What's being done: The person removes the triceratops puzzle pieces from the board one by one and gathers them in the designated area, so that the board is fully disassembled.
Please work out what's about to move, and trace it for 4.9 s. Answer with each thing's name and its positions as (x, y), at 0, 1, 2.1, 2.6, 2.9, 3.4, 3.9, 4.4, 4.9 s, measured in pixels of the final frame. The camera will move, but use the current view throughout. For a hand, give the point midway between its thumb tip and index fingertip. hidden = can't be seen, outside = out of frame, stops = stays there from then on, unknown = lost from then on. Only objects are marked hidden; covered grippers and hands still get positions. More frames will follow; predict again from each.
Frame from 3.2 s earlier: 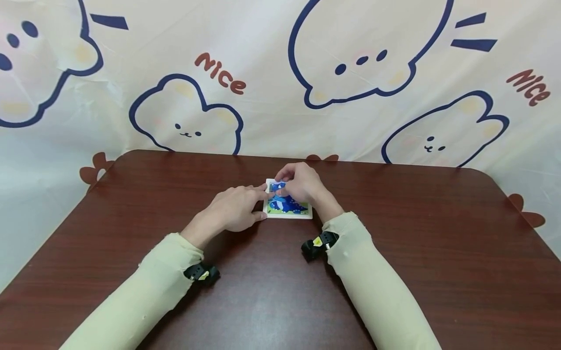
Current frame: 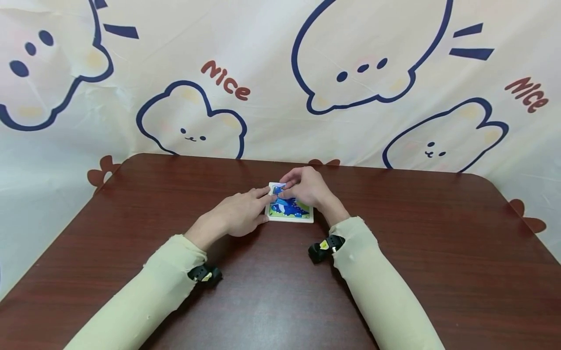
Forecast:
puzzle piece with lilac sky and blue frill: (279, 190) (283, 184) (305, 181) (317, 183) (323, 184) stops
right hand: (275, 188) (278, 183) (300, 181) (314, 182) (320, 184) (323, 187) stops

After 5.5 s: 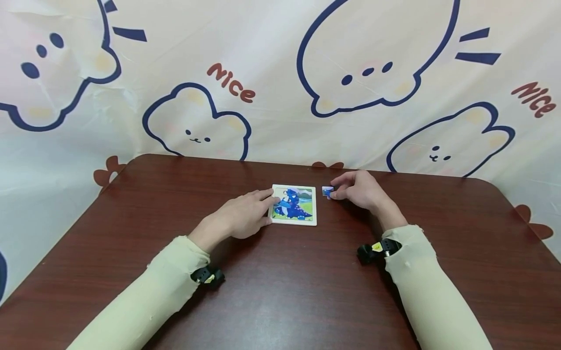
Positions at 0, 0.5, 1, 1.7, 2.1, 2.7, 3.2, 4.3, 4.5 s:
right hand: (326, 189) (316, 181) (295, 188) (288, 195) stops

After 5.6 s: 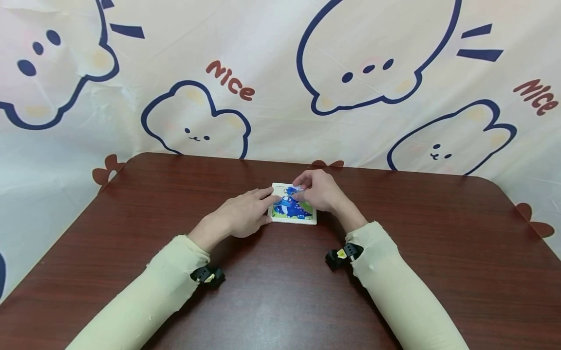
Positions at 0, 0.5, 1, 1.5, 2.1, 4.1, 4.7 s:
puzzle piece with blue dinosaur head: (294, 191) (294, 188) (296, 187) (303, 186) (315, 181) (345, 190) (345, 190)
right hand: (288, 191) (288, 189) (290, 188) (298, 185) (310, 180) (341, 190) (341, 189)

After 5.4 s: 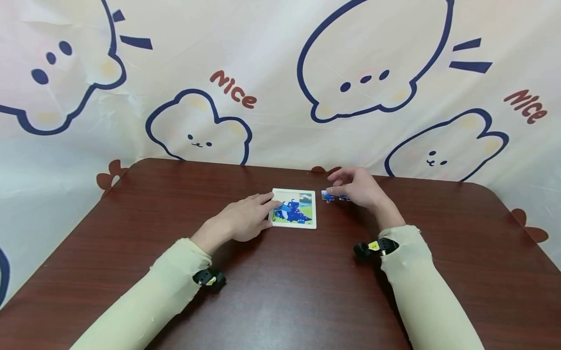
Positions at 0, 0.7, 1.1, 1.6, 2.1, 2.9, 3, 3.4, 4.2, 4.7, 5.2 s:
right hand: (323, 184) (301, 197) (300, 199) (299, 199) (298, 200) (299, 199) (299, 199) (299, 199) (299, 197) (300, 197) (302, 193)

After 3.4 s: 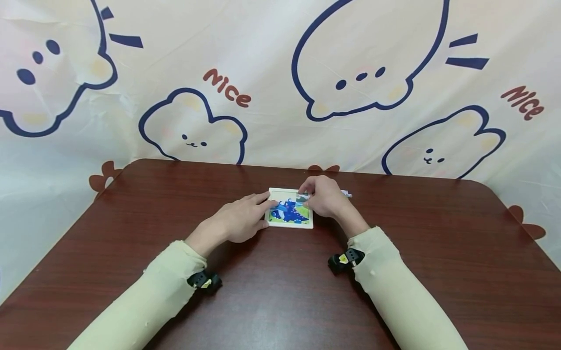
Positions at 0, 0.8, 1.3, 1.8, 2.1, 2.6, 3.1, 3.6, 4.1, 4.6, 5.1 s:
puzzle piece with gray-green mountain: (302, 198) (303, 196) (303, 196) (305, 193) (305, 193) (313, 188) (322, 186) (333, 184) (340, 186) (352, 188) (363, 193)
right hand: (296, 198) (296, 196) (296, 196) (298, 193) (299, 192) (308, 188) (318, 185) (329, 184) (337, 186) (347, 189) (358, 193)

